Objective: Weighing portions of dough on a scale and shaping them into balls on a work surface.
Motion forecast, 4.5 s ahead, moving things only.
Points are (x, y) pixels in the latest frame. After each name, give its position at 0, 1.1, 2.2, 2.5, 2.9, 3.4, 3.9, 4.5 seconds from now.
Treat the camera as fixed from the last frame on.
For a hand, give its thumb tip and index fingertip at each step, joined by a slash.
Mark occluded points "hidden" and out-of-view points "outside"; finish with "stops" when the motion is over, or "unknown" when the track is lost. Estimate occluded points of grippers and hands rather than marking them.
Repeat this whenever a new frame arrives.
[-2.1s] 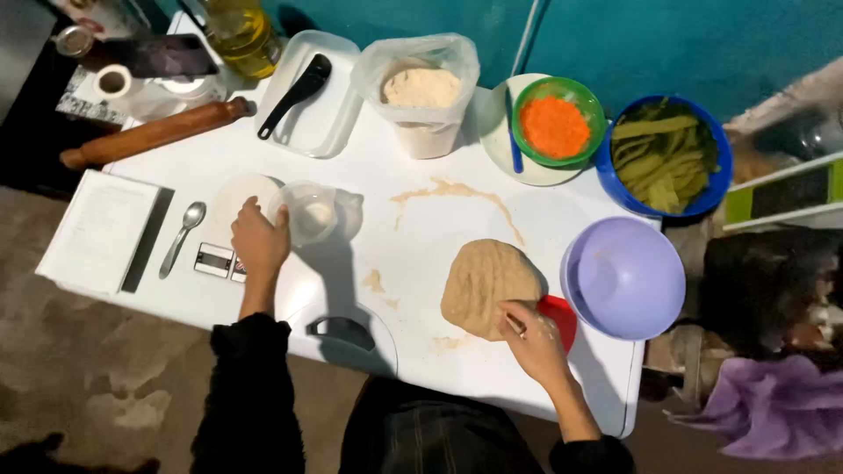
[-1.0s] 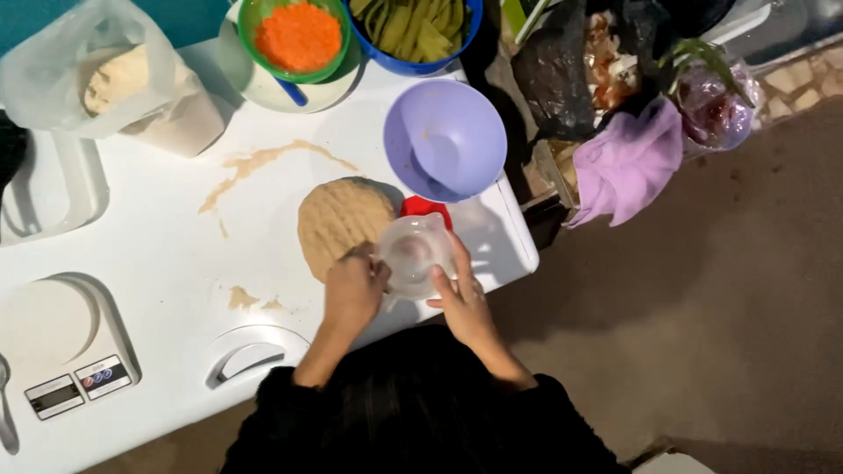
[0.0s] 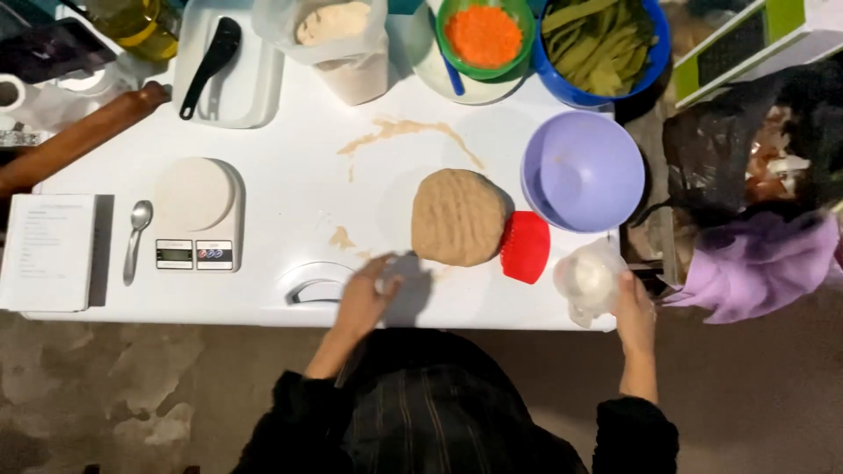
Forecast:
clear plastic measuring jug: (589, 279) (605, 286) stops
white digital kitchen scale: (196, 215) (281, 190) (294, 191) (294, 191) (294, 191) (265, 171) (274, 171) (274, 171)
plastic bag of flour: (332, 37) (332, 37) (366, 14) (361, 19) outside stops
left hand: (400, 279)/(393, 255) (271, 231)/(222, 201) outside outside (280, 1)/(275, 3) (298, 145)/(289, 129) (349, 171)/(347, 153) (398, 203)/(397, 171)
right hand: (627, 274)/(622, 272) (396, 247)/(414, 226) (398, 37)/(420, 58) (408, 41)/(406, 38) outside (344, 152)/(367, 113) (380, 151)/(389, 113) (420, 167)/(426, 136)

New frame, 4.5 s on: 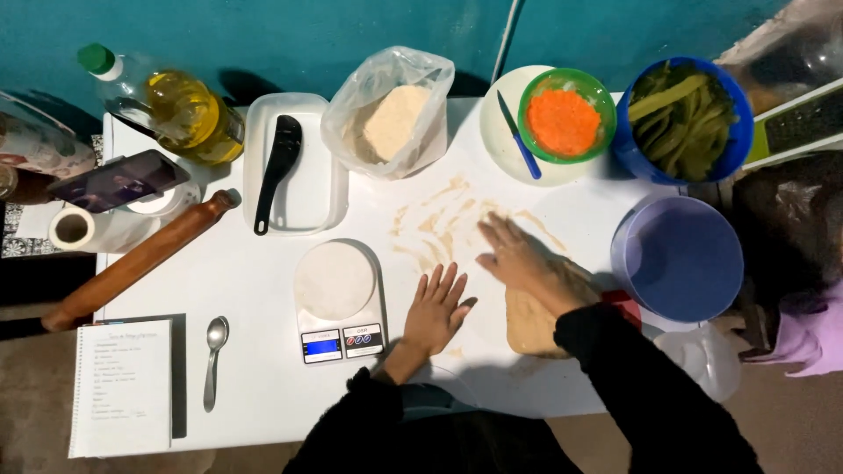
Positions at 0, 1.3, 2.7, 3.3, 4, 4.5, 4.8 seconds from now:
small dough ball: hidden hidden hidden hidden (489, 298) (376, 310) (367, 316)
left hand: (467, 307)/(458, 271) (472, 304)/(463, 278) (562, 296)/(532, 278) (521, 252)/(518, 263) (487, 346)/(473, 306) (347, 292)/(386, 304) (306, 324)/(373, 328)
right hand: (478, 261)/(479, 227) (468, 273)/(462, 268) (565, 209)/(569, 235) (566, 260)/(526, 279) (523, 258)/(488, 297) (374, 342)/(373, 301) (349, 284)/(366, 303)

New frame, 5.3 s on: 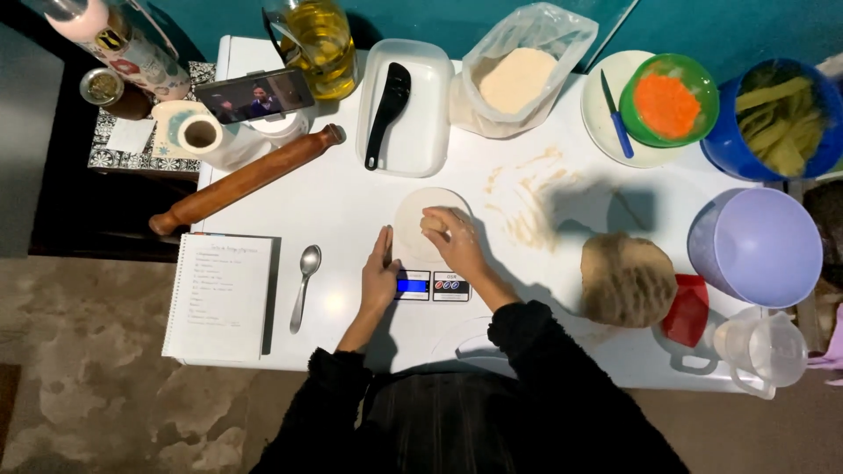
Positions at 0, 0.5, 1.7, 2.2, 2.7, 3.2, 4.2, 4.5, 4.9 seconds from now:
small dough ball: (433, 224) (445, 214) (445, 214) (445, 214) (445, 214) (445, 214) (498, 240) (507, 244) (520, 250)
left hand: (396, 264)/(385, 228) (369, 261)/(362, 232) (419, 273)/(426, 262) (461, 283)/(472, 273) (474, 291)/(484, 283) (465, 295)/(475, 285) (478, 214)/(507, 235) (477, 239)/(522, 235) (523, 284)/(516, 238)
right hand: (424, 232)/(427, 210) (536, 186)/(531, 163) (627, 235)/(638, 223) (604, 230)/(612, 218) (603, 229)/(605, 231) (487, 205)/(481, 192) (531, 250)/(522, 212) (501, 254)/(500, 240) (564, 218)/(512, 237)

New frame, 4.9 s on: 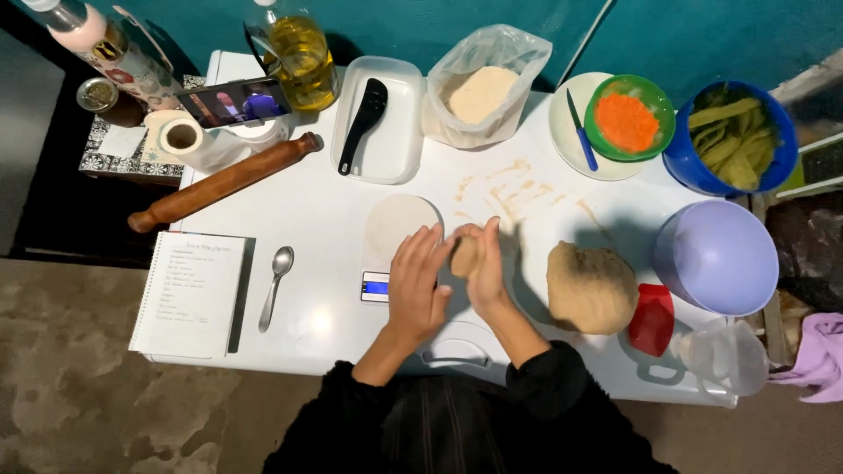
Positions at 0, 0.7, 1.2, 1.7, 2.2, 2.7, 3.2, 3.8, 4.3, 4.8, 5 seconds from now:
large lump of dough: (591, 288) (591, 288) (591, 288) (591, 288) (591, 288) (591, 288) (591, 288) (575, 288) (587, 294) stops
small dough ball: (464, 255) (421, 236) (399, 226) (402, 230) stops
small scrap of dough: hidden hidden hidden hidden hidden hidden hidden hidden (595, 217) (446, 284) (437, 285)
left hand: (451, 282)/(447, 238) (372, 239)/(448, 239) (332, 269)/(347, 259) (313, 280)/(327, 269) (303, 281)/(323, 270) (300, 281)/(320, 270) (313, 277)/(329, 269) (327, 285)/(342, 276) (377, 280)/(386, 272) (449, 297)/(453, 272) (446, 293)/(443, 274)
right hand: (502, 224)/(455, 243) (406, 259)/(420, 239) (402, 237)/(397, 213) (408, 227)/(411, 198) (474, 218)/(477, 202) (467, 220)/(468, 206) (516, 234)/(530, 231) (567, 221)/(569, 238) (627, 193)/(600, 219) (445, 294)/(436, 274) (447, 286)/(441, 271)

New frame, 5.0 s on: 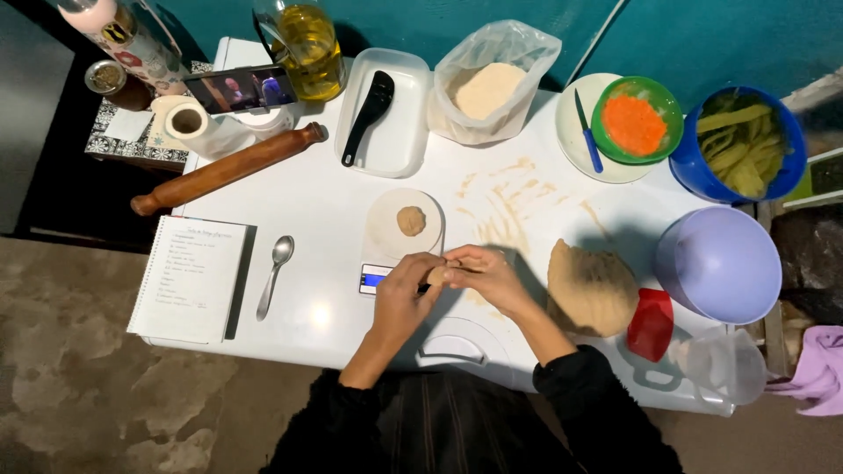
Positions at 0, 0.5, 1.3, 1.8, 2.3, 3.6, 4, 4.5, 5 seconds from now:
small dough ball: (411, 220) (411, 220) (412, 220) (412, 222) (412, 222) (415, 219) (439, 237) (479, 268) (460, 259)
left hand: (446, 283)/(444, 264) (446, 282)/(440, 272) (428, 250)/(413, 214) (514, 299)/(514, 267) (492, 301)/(494, 285) (425, 239)/(418, 202) (451, 245)/(457, 246) (491, 273)/(478, 237) (426, 223)/(471, 244)
right hand: (448, 277)/(443, 262) (453, 277)/(450, 266) (591, 269)/(599, 263) (539, 286)/(540, 281) (502, 298)/(504, 287) (562, 264)/(577, 252) (443, 238)/(447, 225) (519, 227)/(447, 225) (457, 265)/(464, 224)

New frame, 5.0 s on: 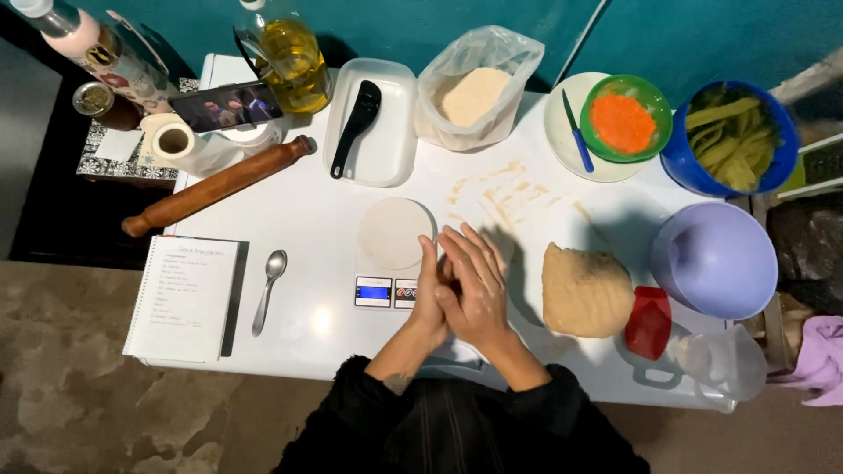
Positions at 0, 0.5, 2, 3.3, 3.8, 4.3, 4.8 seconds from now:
small dough ball: (448, 270) (490, 259) (461, 281) (463, 209) (463, 201) (469, 206) (469, 206)
left hand: (413, 235)/(461, 253) (471, 286)/(461, 234) (422, 246)/(467, 261) (399, 263)/(410, 254) (413, 266)/(431, 261) (485, 299)/(487, 290) (572, 291)/(557, 258)
right hand: (442, 279)/(449, 236) (540, 243)/(494, 241) (451, 301)/(467, 246) (452, 222)/(465, 191) (458, 220)/(477, 180) (535, 270)/(548, 258) (589, 234)/(588, 241)

